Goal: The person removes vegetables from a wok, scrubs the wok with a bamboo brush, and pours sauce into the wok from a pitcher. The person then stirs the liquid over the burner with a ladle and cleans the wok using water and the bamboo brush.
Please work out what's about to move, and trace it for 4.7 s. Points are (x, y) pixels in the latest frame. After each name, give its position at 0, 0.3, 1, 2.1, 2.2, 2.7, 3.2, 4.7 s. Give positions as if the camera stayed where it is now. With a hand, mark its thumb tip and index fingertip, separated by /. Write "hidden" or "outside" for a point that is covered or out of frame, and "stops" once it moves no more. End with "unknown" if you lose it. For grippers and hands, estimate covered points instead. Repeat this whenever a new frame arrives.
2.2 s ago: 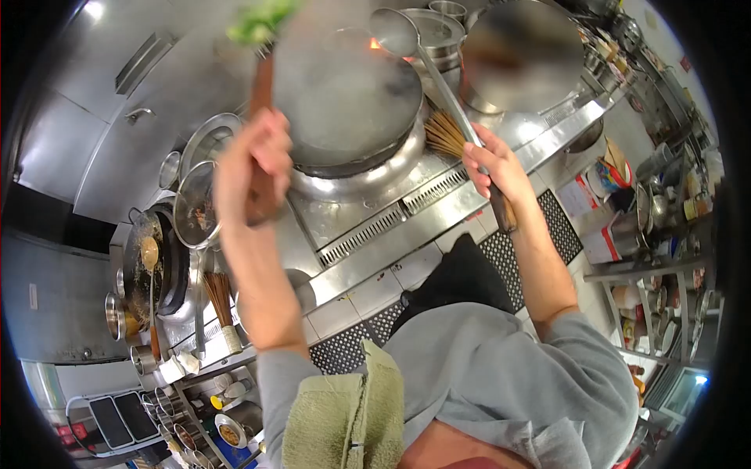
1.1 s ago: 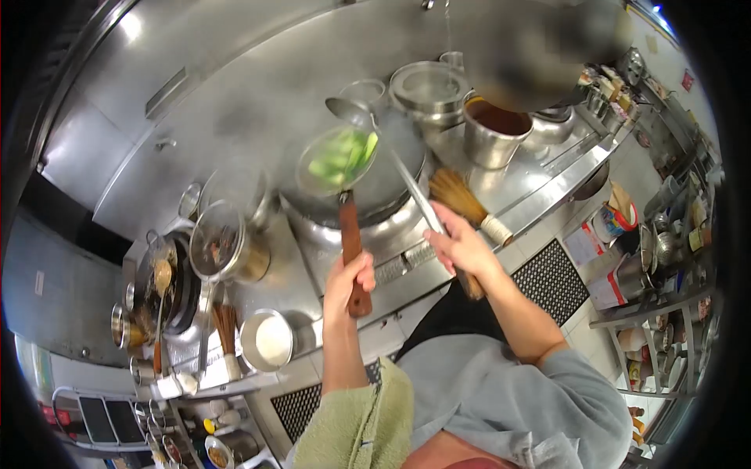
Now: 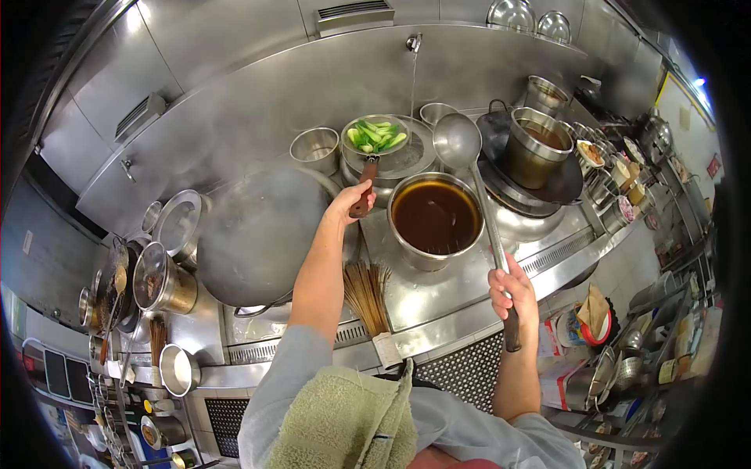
wooden-handled strainer with green vegetables: (374, 142) (388, 146) stops
long metal ladle: (485, 211) (475, 206) (386, 221) (228, 317) (243, 319) (310, 289) (313, 315) (305, 327)
large black wok: (265, 238) (265, 238) (265, 238) (265, 238) (265, 238) (265, 238) (265, 238) (236, 228)
white folded cloth: (127, 373) (127, 373) (127, 373) (126, 370) (122, 376) (153, 424) (245, 306) (220, 311)
left hand: (369, 179)/(372, 190) (378, 191)/(381, 208) (274, 405)/(269, 398) (129, 370)/(131, 368) (122, 380)/(126, 378) (153, 427)/(152, 402) (234, 290)/(246, 293) (226, 313)/(222, 304)
right hand: (501, 272)/(497, 248) (493, 258)/(487, 240) (432, 255)/(402, 240) (230, 358)/(247, 346) (242, 361)/(263, 342) (319, 345)/(328, 323) (325, 376)/(333, 347) (314, 379)/(323, 352)

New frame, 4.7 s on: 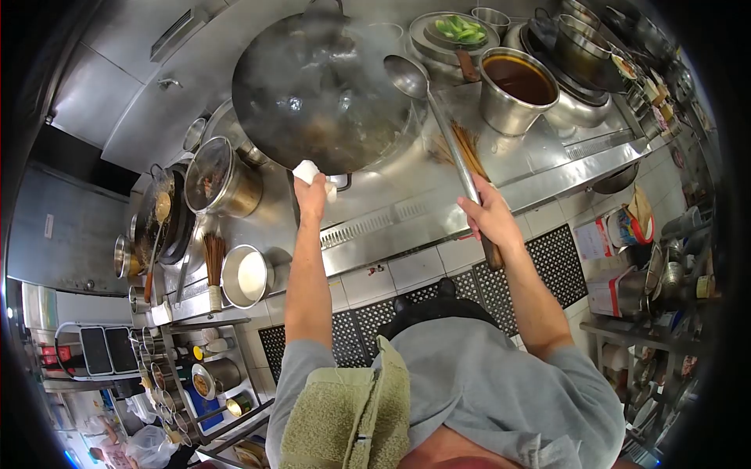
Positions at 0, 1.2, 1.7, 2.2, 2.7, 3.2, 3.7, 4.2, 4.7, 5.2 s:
long metal ladle: (447, 143) (254, 109) (232, 131) (357, 94) (379, 108) (439, 92) (420, 126) (412, 138) (428, 130) (456, 137)
large black wok: (322, 94) (363, 101) (344, 104) (352, 108) (352, 108) (349, 107) (314, 98) (321, 93) (338, 115) (329, 101)
white folded cloth: (311, 176) hidden hidden (285, 238) (358, 183) (348, 159) (302, 177) (310, 190) (308, 193) (318, 204)
left hand: (320, 175)/(314, 167) (364, 146)/(369, 141) (369, 178)/(378, 166) (326, 269)/(347, 251) (345, 184)/(368, 181) (349, 155)/(348, 153) (312, 175)/(306, 169) (322, 187)/(309, 178) (305, 185)/(307, 184) (326, 205)/(315, 202)
right hand: (462, 201)/(462, 175) (271, 130)/(271, 129) (239, 124)/(236, 133) (380, 81)/(375, 95) (393, 116)/(400, 119) (466, 128)/(458, 119) (435, 166)/(434, 147) (430, 193)/(435, 159) (444, 195)/(446, 158) (471, 222)/(476, 184)

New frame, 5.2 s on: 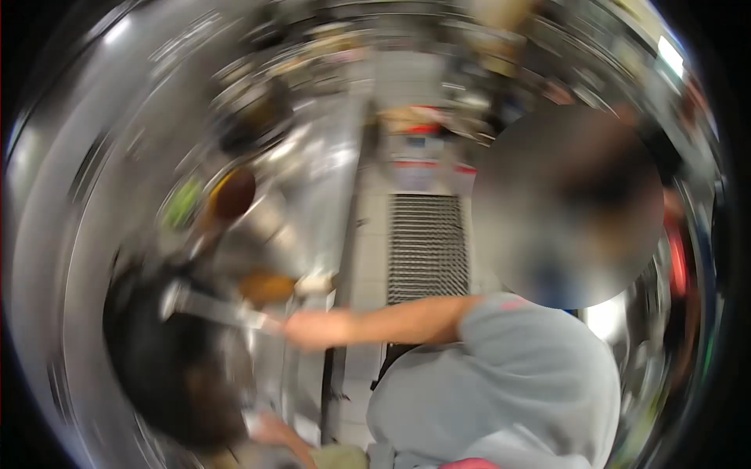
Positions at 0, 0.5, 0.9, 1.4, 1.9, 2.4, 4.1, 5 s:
long metal ladle: (229, 313) (218, 329) (228, 312) (199, 240) (237, 189) (249, 195) stops
large black wok: (176, 358) (187, 380) (191, 361) (182, 367) (181, 349) (183, 345) hidden (197, 301)
white folded cloth: (250, 423) (237, 407) (261, 421) (237, 407) (230, 385) (228, 384) hidden hidden
left hand: (258, 414)/(252, 421) (240, 406)/(239, 411) (265, 416)/(249, 426) (232, 402)/(232, 400) (221, 380)/(222, 377) (215, 378)/(218, 378) unknown
right hand: (300, 337)/(273, 316) (247, 350)/(230, 331) (278, 328)/(253, 314) (244, 275)/(227, 243) (258, 198)/(261, 191) outside unknown

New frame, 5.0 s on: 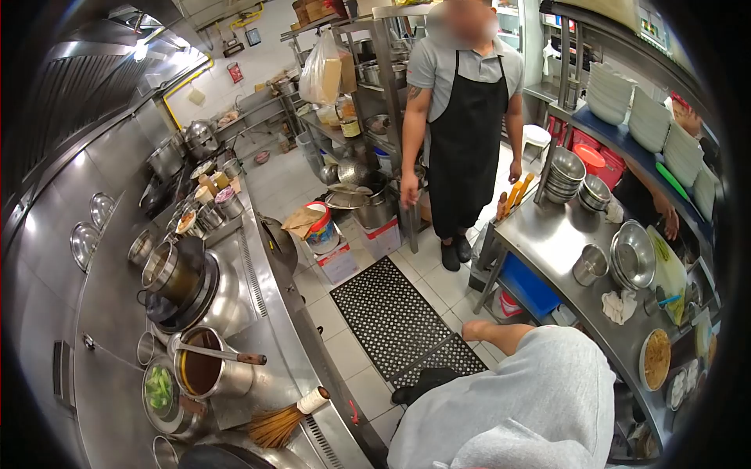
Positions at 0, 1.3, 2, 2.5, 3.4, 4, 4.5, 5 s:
large black wok: (223, 458) outside outside outside outside outside outside outside
bamboo brush with white grip: (285, 420) (285, 420) (281, 420) (284, 420) (271, 421) (278, 426) (283, 408) outside
left hand: (281, 468)/outside outside outside outside outside outside outside outside
right hand: (468, 337)/(469, 336) (467, 337)/(467, 336) (308, 408)/(296, 404) (304, 411)/(288, 406) (300, 411)/(281, 401) (297, 429)/(296, 426) (319, 402)/(308, 400) outside

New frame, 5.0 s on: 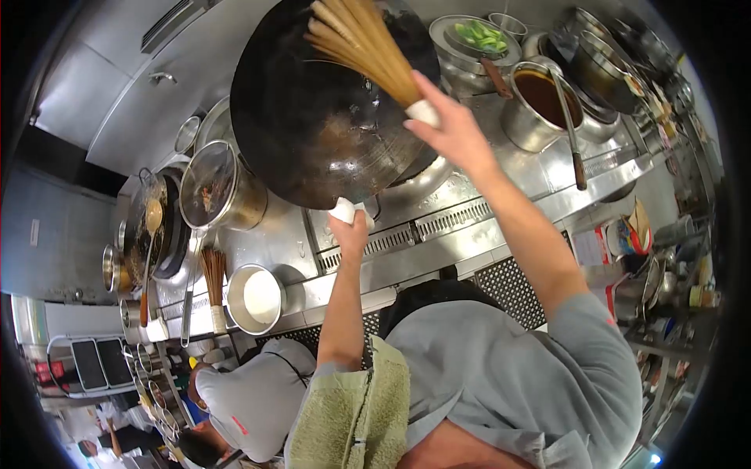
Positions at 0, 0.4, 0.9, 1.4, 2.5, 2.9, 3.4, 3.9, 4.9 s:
large black wok: (334, 103) (343, 98) (354, 89) (370, 116) stops
white folded cloth: (347, 212) (351, 210) (345, 203) (373, 183) (372, 186) (350, 256) (328, 304) (390, 395) outside
bamboo brush with white grip: (373, 53) (374, 75) (420, 160) hidden (423, 65) (388, 147) (511, 187) (506, 232) hidden
left hand: (359, 210)/(347, 203) (360, 210)/(345, 203) (352, 209)/(336, 194) (376, 174)/(380, 176) (371, 173)/(375, 173) (345, 243)/(349, 238) (331, 312)/(310, 304) (394, 405)/(378, 404) outside
right hand: (418, 125)/(420, 75) (466, 105)/(429, 70) (476, 179)/(453, 155) unknown

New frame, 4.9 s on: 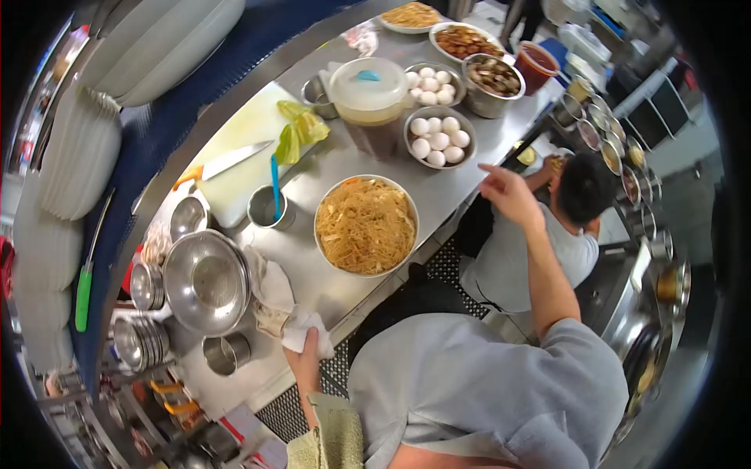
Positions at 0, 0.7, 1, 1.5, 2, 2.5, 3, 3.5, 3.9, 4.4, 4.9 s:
white folded cloth: (305, 332) (309, 283) (316, 293) (316, 293) (316, 293) (316, 293) (316, 293) hidden hidden hidden hidden
plastic pitcher of brown sauce: (373, 117) (373, 117) (373, 117) (368, 114) (362, 109) (349, 95) (368, 77) (440, 94) (528, 152) (590, 356) outside
round cream pitcher lid: (367, 84) (367, 84) (365, 88) (376, 66) (408, 55) (442, 70) (489, 86) (584, 145) (631, 233) outside outside
left hand: (314, 331)/(300, 320) (317, 281)/(296, 275) (312, 233)/(289, 210) (329, 66)/(330, 66) (311, 80)/(315, 94) (300, 76)/(303, 90) (299, 51)/(307, 57) (371, 56)/(371, 72) (483, 97)/(474, 114) (630, 326)/(618, 332) outside
right hand: (482, 190)/(480, 168) (413, 68)/(407, 63) (364, 81)/(368, 73) (393, 44)/(389, 42) (426, 48)/(416, 46) (454, 68)/(439, 61) (504, 86)/(485, 70) (602, 159)/(585, 128) (637, 254)/(635, 226) outside outside

